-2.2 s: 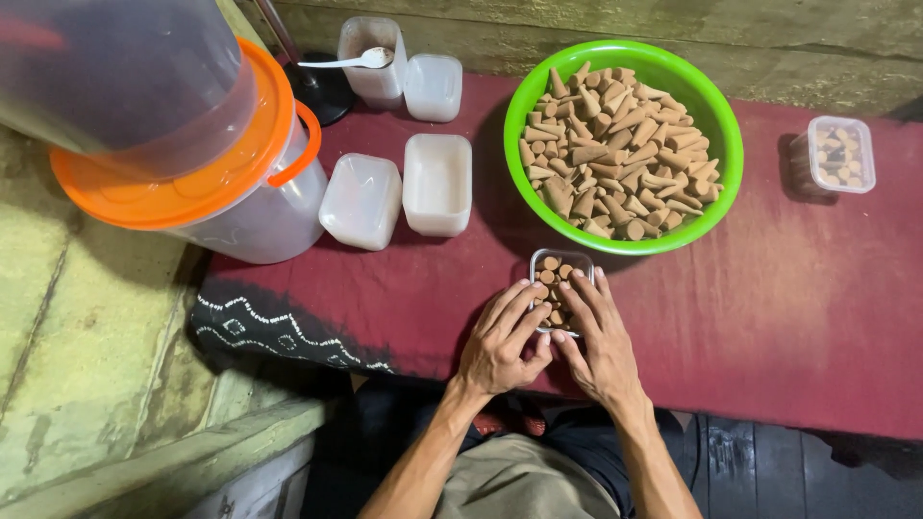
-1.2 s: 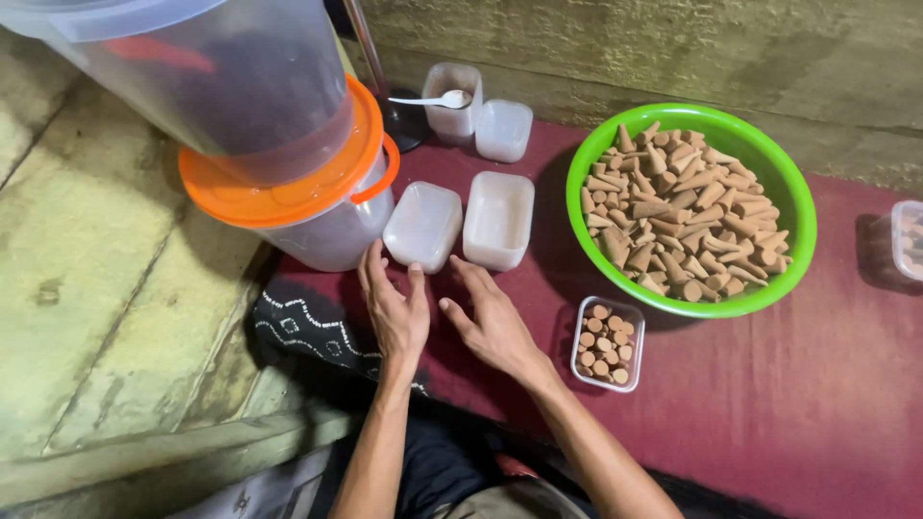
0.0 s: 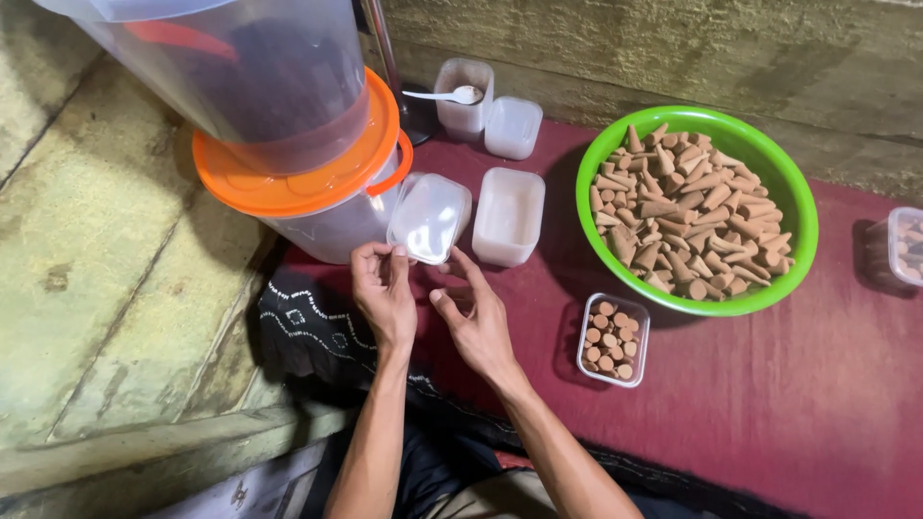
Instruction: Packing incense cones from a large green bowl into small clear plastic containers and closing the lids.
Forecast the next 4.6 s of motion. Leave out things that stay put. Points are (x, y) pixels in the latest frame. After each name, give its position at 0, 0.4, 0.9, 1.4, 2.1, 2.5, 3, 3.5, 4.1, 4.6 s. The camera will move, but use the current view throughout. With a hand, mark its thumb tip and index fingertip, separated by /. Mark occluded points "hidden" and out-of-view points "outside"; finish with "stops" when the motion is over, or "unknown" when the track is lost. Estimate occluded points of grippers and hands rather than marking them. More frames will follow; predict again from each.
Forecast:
clear plastic container filled with cones: (613, 340) (613, 340) (613, 340) (619, 346) (612, 342) (607, 341) (605, 351) stops
clear plastic lid: (430, 218) (484, 294) (631, 368) (628, 341) (619, 337) (614, 337) (611, 347) stops
left hand: (399, 249)/(389, 248) (454, 329)/(444, 301) (587, 337)/(601, 331) (599, 318)/(612, 298) (588, 315)/(601, 296) (591, 296)/(593, 281) (597, 304)/(597, 298) stops
right hand: (435, 298)/(453, 249) (510, 334)/(520, 310) (651, 358)/(652, 346) (653, 340)/(656, 324) (653, 348)/(651, 317) (656, 324)/(653, 314) (639, 317)/(638, 317) (637, 318)/(634, 319) (640, 320)/(642, 313) (635, 319)/(631, 317)

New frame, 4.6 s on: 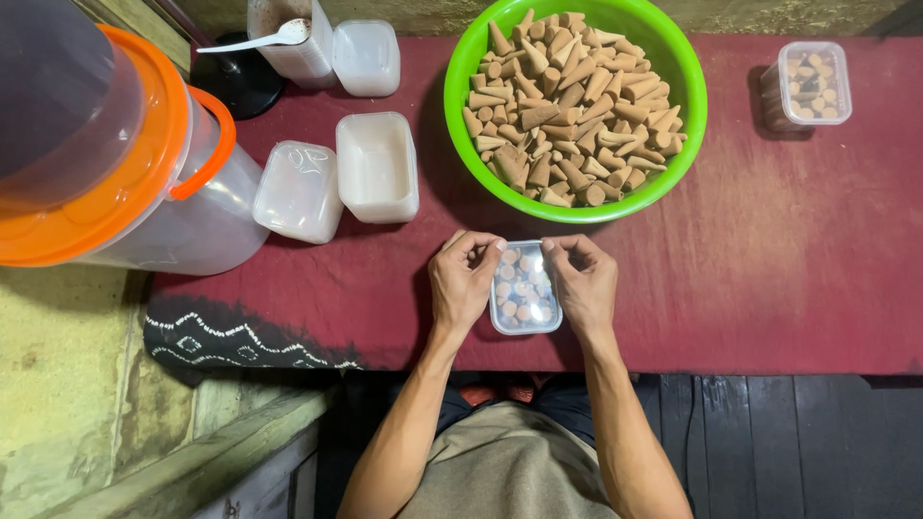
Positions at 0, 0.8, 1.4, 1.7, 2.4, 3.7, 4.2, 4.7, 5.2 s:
clear plastic container filled with cones: (525, 290) (524, 290) (525, 291) (525, 292) (529, 296) (731, 229) (754, 214) stops
clear plastic lid: (525, 287) (524, 287) (525, 288) (526, 290) (531, 293) (736, 225) (760, 211) stops
left hand: (499, 246)/(500, 243) (495, 244)/(501, 236) (498, 251)/(500, 243) (502, 257)/(499, 240) (509, 317)/(492, 285) (716, 250)/(698, 211) (725, 242)/(706, 211) (722, 245)/(704, 220) (733, 233)/(711, 229)
right hand: (546, 244)/(543, 242) (544, 241)/(540, 245) (549, 248)/(542, 245) (541, 255)/(539, 243) (565, 307)/(560, 290) (760, 203)/(762, 195) (826, 118)/(800, 118) (823, 112)/(800, 114) (798, 129)/(795, 143)

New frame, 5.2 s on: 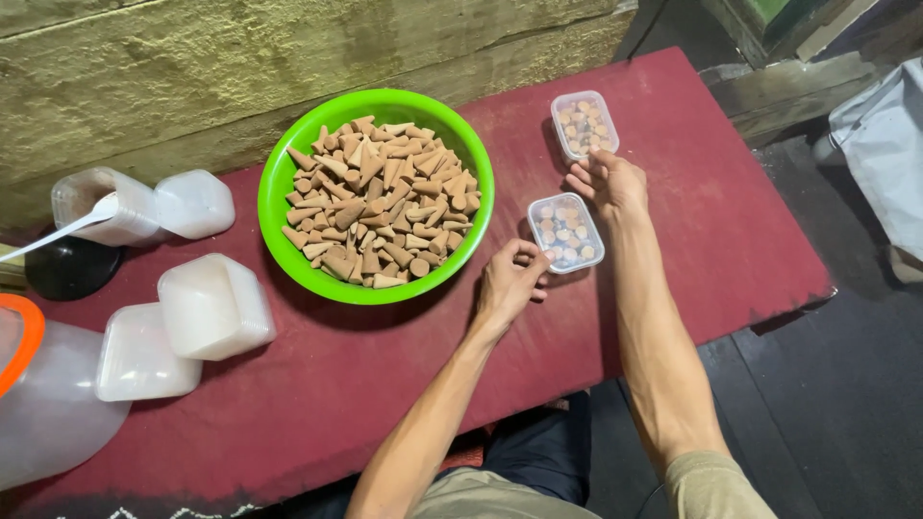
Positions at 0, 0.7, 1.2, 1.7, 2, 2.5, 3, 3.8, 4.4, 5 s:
clear plastic container filled with cones: (564, 236) (560, 237) (583, 159) (585, 124) (586, 123) (588, 116) (587, 113) stops
clear plastic lid: (565, 232) (560, 232) (583, 155) (587, 119) (588, 117) (590, 109) stops
large green bowl of incense cones: (376, 196) (376, 196) (376, 196) (376, 196) (376, 196) (376, 196) (376, 196) (376, 196) (373, 202) (361, 206)
left hand: (553, 255)/(542, 255) (541, 248)/(538, 245) (566, 180)/(557, 174) (583, 175)/(560, 144) (592, 184)/(559, 149) (593, 186)/(566, 143) (591, 189)/(563, 145) (553, 248)/(555, 219) (337, 289)/(309, 262) (326, 309)/(303, 276)
right hand: (591, 147)/(597, 158) (588, 194)/(586, 205) (603, 169)/(612, 143) (602, 129)/(609, 107) (607, 128)/(616, 109) (611, 131)/(631, 105) (613, 131)/(625, 124) (658, 128)/(670, 119) (486, 226)/(495, 195) (486, 235)/(494, 208)

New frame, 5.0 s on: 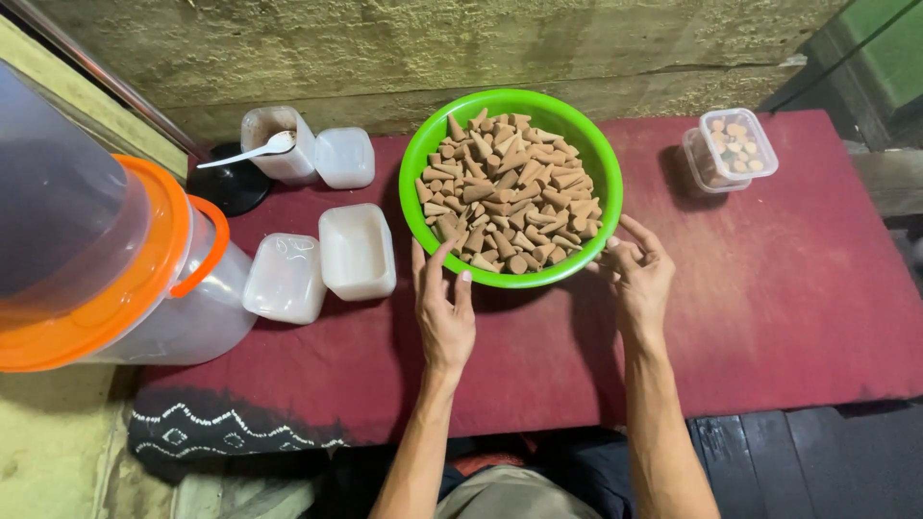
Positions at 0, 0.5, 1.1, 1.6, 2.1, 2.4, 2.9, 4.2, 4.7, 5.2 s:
large green bowl of incense cones: (511, 189) (503, 189) (493, 188) stops
stack of empty plastic containers: (358, 252) (358, 252) (358, 252) (349, 249) (341, 249) stops
brown incense cone: hidden hidden hidden hidden hidden hidden hidden (553, 250) (572, 263) (578, 276)
left hand: (464, 275)/(452, 240) (469, 280)/(443, 242) (465, 280)/(437, 244) (439, 277)/(398, 247) (419, 254)/(378, 234) (417, 258)/(378, 238) (496, 275)/(494, 262) (535, 257)/(533, 243) (519, 246)/(521, 242) (510, 246)/(515, 242)
right hand: (612, 243)/(624, 220) (597, 248)/(612, 221) (578, 255)/(599, 224) (576, 257)/(600, 227) (572, 258)/(595, 228) (573, 258)/(595, 228) (555, 246)/(568, 223) (565, 264)/(562, 244) (567, 273)/(573, 254) (578, 281)/(575, 266)

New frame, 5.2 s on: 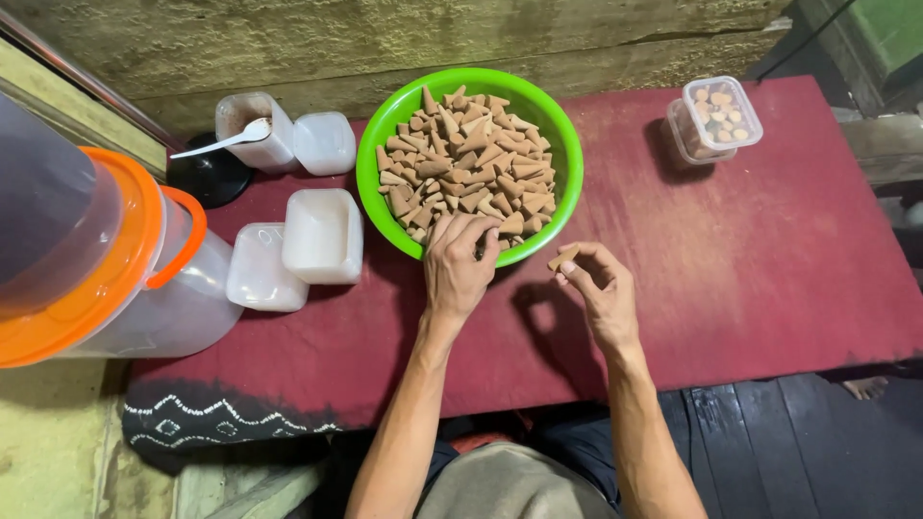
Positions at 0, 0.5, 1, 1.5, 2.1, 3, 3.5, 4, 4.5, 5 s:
brown incense cone: (562, 259) (537, 222) (534, 216) (524, 226) (520, 226) hidden hidden hidden hidden hidden
left hand: (494, 231)/(498, 227) (506, 240)/(509, 227) (486, 226)/(492, 220) (374, 240)/(368, 231) (356, 256)/(299, 232) (356, 259)/(308, 255) (359, 261)/(308, 261) (363, 264)/(311, 263) (362, 271)/(308, 260) (368, 277)/(294, 244)
right hand: (562, 264)/(559, 249) (532, 222)/(543, 206) (528, 223)/(536, 205) (515, 227)/(517, 215) (515, 228)/(517, 210) (364, 222)/(360, 203) (363, 206)/(358, 190) (362, 205)/(360, 193) (362, 206)/(364, 196) (354, 211)/(359, 200)

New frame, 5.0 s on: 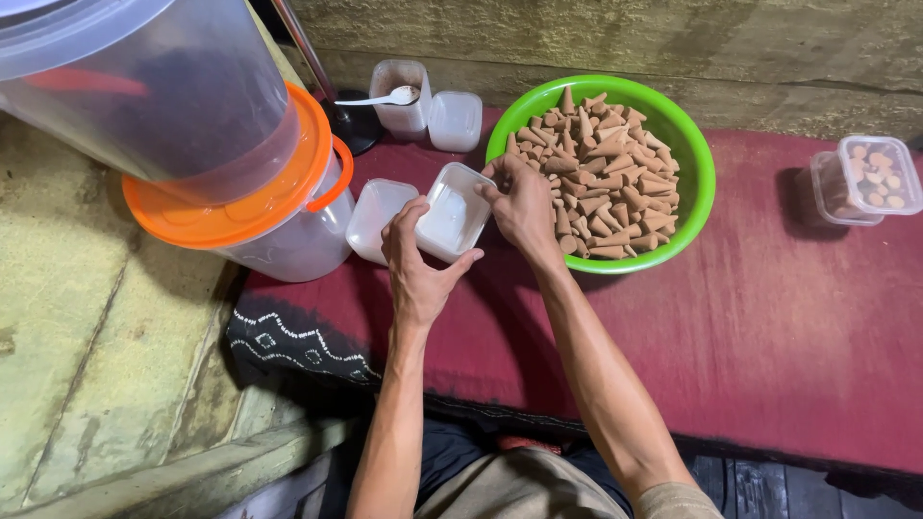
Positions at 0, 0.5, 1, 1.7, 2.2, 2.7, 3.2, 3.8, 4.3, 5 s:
empty clear plastic container: (454, 211) (455, 205) (458, 202) (527, 298) (576, 338) (586, 347) stops
brown incense cone: hidden hidden hidden hidden hidden hidden hidden hidden (635, 257) (665, 286)
left hand: (481, 253)/(428, 205) (471, 251)/(413, 207) (464, 250)/(417, 202) (530, 351)/(474, 310) (555, 387)/(540, 296) (556, 337)/(554, 311) (550, 331)/(545, 309) (592, 264)/(591, 257) (575, 281)/(583, 267) (626, 250)/(602, 245)
right hand: (477, 189)/(484, 180) (479, 181)/(488, 173) (480, 182)/(489, 174) (567, 262)/(562, 262) (607, 327)/(609, 299) (611, 333)/(610, 308) (630, 321)/(633, 297) (621, 247)/(614, 236) (638, 265)/(638, 249) (664, 286)/(667, 268)

